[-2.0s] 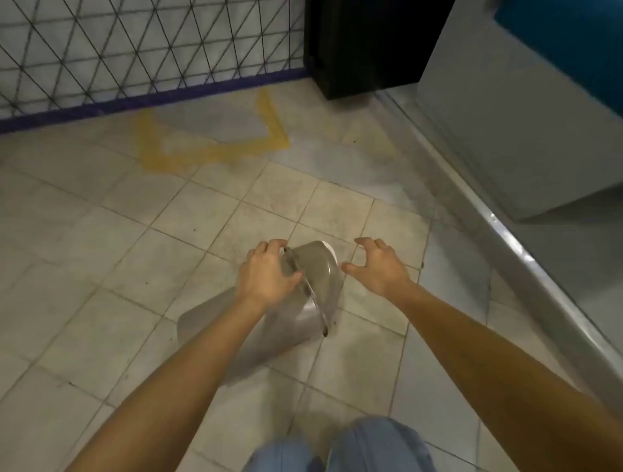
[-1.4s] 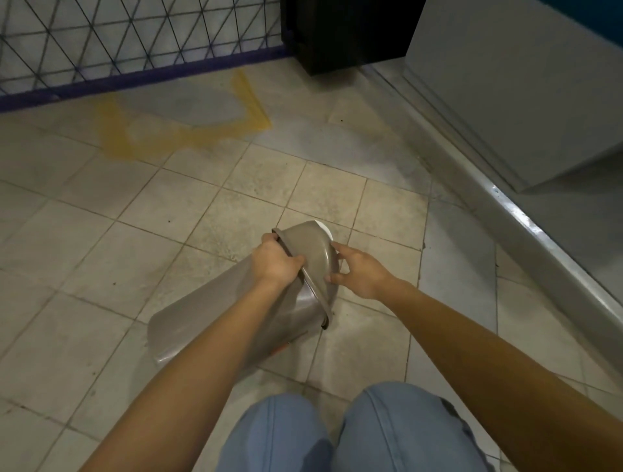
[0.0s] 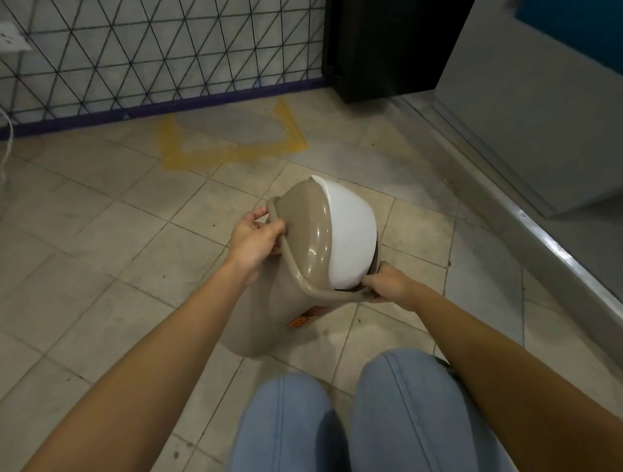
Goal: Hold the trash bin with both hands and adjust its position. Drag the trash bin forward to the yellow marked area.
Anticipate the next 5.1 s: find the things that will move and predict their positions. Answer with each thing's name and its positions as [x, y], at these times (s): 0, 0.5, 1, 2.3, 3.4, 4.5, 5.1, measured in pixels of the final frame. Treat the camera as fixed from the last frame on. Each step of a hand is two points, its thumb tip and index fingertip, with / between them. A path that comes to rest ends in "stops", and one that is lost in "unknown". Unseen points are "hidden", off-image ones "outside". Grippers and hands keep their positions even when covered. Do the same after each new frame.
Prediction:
beige trash bin with white swing lid: [305, 263] [293, 254] [290, 253] [281, 242] [269, 181] [256, 147] [249, 136]
left hand: [283, 227]/[268, 207] [245, 231]/[244, 219] [232, 246]/[234, 232] [269, 286]/[220, 228] [257, 214]/[219, 172] [250, 180]/[215, 152] [233, 166]/[206, 143]
right hand: [358, 281]/[365, 275] [343, 266]/[352, 262] [330, 278]/[349, 260] [311, 281]/[333, 201] [293, 208]/[314, 146] [282, 172]/[296, 130] [268, 155]/[287, 131]

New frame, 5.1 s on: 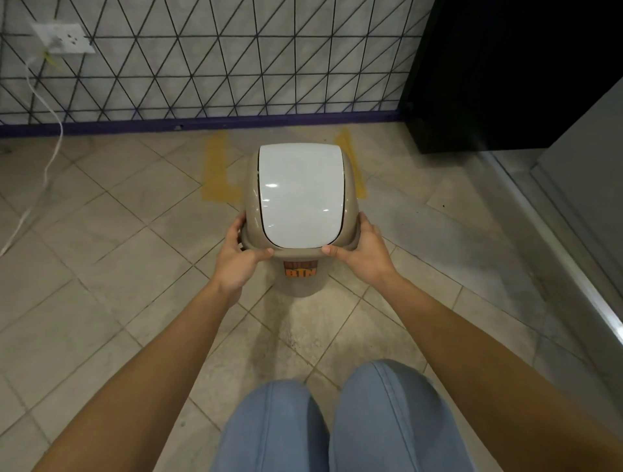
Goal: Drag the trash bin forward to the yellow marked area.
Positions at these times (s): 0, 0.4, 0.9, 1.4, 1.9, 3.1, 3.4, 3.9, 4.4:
beige trash bin with white swing lid: [301, 214] [298, 197] [288, 177] [289, 161] [290, 144] [273, 100] [275, 90] [276, 74] [275, 67]
left hand: [273, 251]/[247, 212] [270, 232]/[245, 199] [263, 208]/[232, 183] [265, 192]/[235, 167] [266, 174]/[237, 152] [254, 125]/[231, 105] [254, 111]/[234, 92] [257, 94]/[239, 75] [256, 85]/[240, 68]
right hand: [319, 246]/[350, 210] [320, 228]/[350, 193] [309, 205]/[343, 175] [309, 186]/[341, 159] [309, 169]/[336, 144] [292, 125]/[312, 101] [291, 113]/[313, 86] [292, 97]/[311, 71] [291, 88]/[310, 66]

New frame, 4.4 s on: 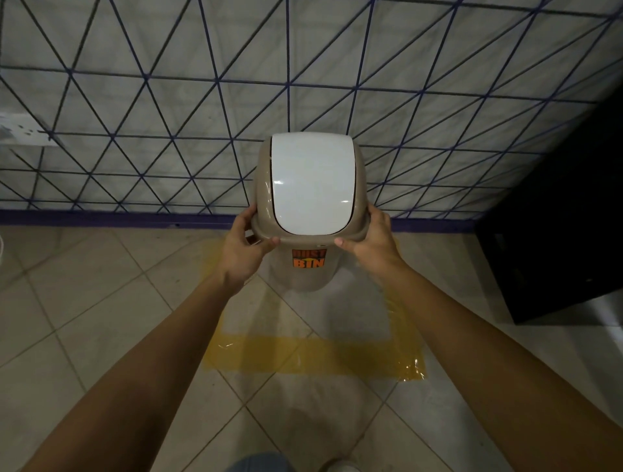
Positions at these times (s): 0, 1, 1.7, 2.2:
left hand: [277, 240]/[256, 204] [287, 239]/[263, 181] [285, 239]/[265, 186] [284, 239]/[260, 194]
right hand: [333, 240]/[365, 200] [333, 244]/[366, 190] stops

